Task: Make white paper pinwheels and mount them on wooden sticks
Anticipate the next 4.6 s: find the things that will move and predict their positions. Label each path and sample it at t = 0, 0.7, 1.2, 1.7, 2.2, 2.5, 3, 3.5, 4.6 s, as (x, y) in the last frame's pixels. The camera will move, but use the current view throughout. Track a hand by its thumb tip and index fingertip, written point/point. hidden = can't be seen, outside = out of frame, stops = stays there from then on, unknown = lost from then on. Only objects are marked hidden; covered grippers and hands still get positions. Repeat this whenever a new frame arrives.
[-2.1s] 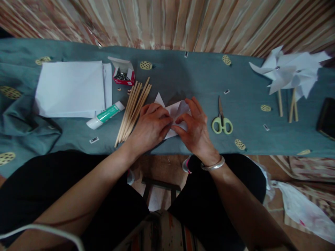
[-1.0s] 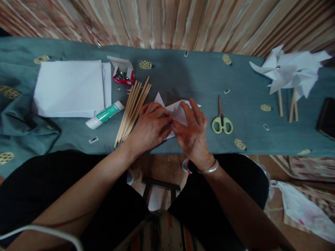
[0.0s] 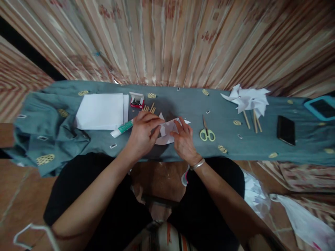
left hand: (161, 126)/(167, 125) (165, 142)/(174, 135) (167, 137)/(173, 128) (166, 136)/(173, 129) (168, 136)/(174, 136) stops
right hand: (174, 136)/(169, 136) (177, 135)/(170, 134) (175, 136)/(168, 131) (176, 138)/(169, 131) (176, 135)/(170, 132) (176, 135)/(169, 132) (189, 130)/(188, 126) (181, 133)/(176, 129) (177, 135)/(173, 133)

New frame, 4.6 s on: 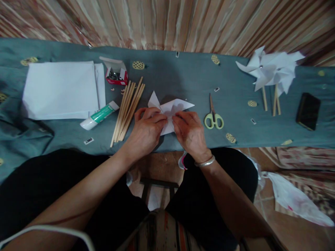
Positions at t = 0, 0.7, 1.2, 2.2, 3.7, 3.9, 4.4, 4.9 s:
left hand: (162, 127)/(170, 126) (162, 126)/(171, 126) (162, 127)/(170, 127) (163, 126)/(171, 126) (161, 126)/(170, 125) (158, 122)/(167, 120) (130, 108)/(143, 98) (128, 113)/(145, 102)

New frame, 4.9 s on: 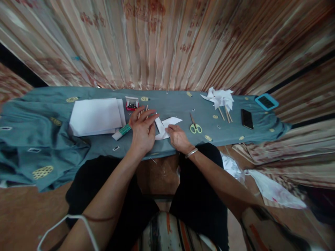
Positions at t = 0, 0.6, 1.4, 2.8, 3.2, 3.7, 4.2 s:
left hand: (152, 123)/(161, 117) (162, 135)/(169, 135) (162, 135)/(167, 134) (153, 129)/(160, 123) (149, 127)/(157, 121) (155, 129)/(163, 123) (154, 128)/(162, 124)
right hand: (171, 134)/(165, 132) (172, 135)/(165, 131) (174, 134)/(166, 128) (175, 131)/(166, 127) (176, 130)/(167, 126) (174, 134)/(167, 130) (174, 132)/(167, 129)

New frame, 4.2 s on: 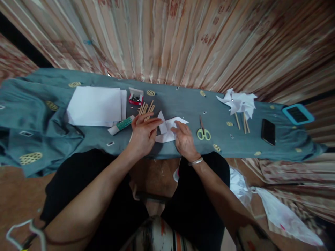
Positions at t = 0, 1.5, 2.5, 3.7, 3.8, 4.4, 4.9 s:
white paper pinwheel: (170, 130) (172, 130) (177, 124) (174, 125) (172, 125) (171, 124) (168, 125)
left hand: (154, 128)/(164, 124) (160, 127)/(158, 112) (168, 119)/(164, 114) (177, 132)/(174, 124) (174, 129)/(170, 122) (176, 130)/(171, 121) (172, 127)/(166, 119)
right hand: (177, 135)/(170, 130) (177, 129)/(183, 118) (188, 124)/(192, 114) (182, 127)/(184, 115) (180, 128)/(183, 115) (178, 130)/(179, 117) (173, 134)/(174, 119)

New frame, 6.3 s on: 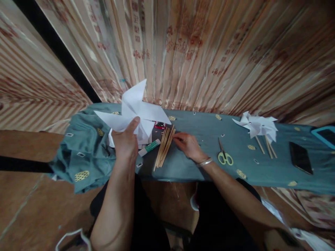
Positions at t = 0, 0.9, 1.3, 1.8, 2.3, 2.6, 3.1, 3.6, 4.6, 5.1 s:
white paper pinwheel: (137, 115) (134, 116) (146, 119) (170, 129) (171, 129) (171, 130) (174, 134) (177, 136) (177, 138) (181, 140)
left hand: (141, 115)/(132, 112) (136, 113)/(129, 107) (150, 120)/(143, 116) (173, 129)/(165, 126) (174, 131)/(168, 129) (173, 131)/(168, 129) (177, 135)/(170, 132) (178, 138)/(172, 136) (179, 138)/(174, 136) (183, 140)/(178, 138)
right hand: (174, 139)/(170, 139) (156, 131)/(155, 134) (179, 143)/(177, 145) (191, 150)/(188, 148) (189, 150)/(186, 148) (188, 151)/(185, 151) (200, 148)/(194, 147) (201, 147)/(196, 147) (197, 150)/(192, 149) (198, 150)/(193, 149)

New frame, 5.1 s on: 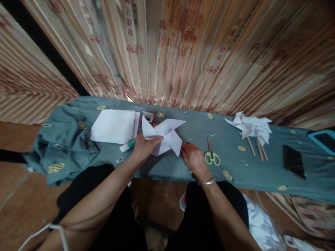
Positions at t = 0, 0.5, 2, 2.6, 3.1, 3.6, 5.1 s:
white paper pinwheel: (163, 137) (171, 142) (175, 147) stops
small metal thumbtack: hidden (187, 147) (176, 149) (176, 149) stops
left hand: (164, 137)/(160, 135) (170, 143)/(167, 138) (175, 149)/(171, 143) (175, 149)/(171, 142) (175, 150)/(172, 145) stops
right hand: (183, 149)/(179, 148) (190, 149)/(188, 148) (179, 151)/(177, 151) unknown

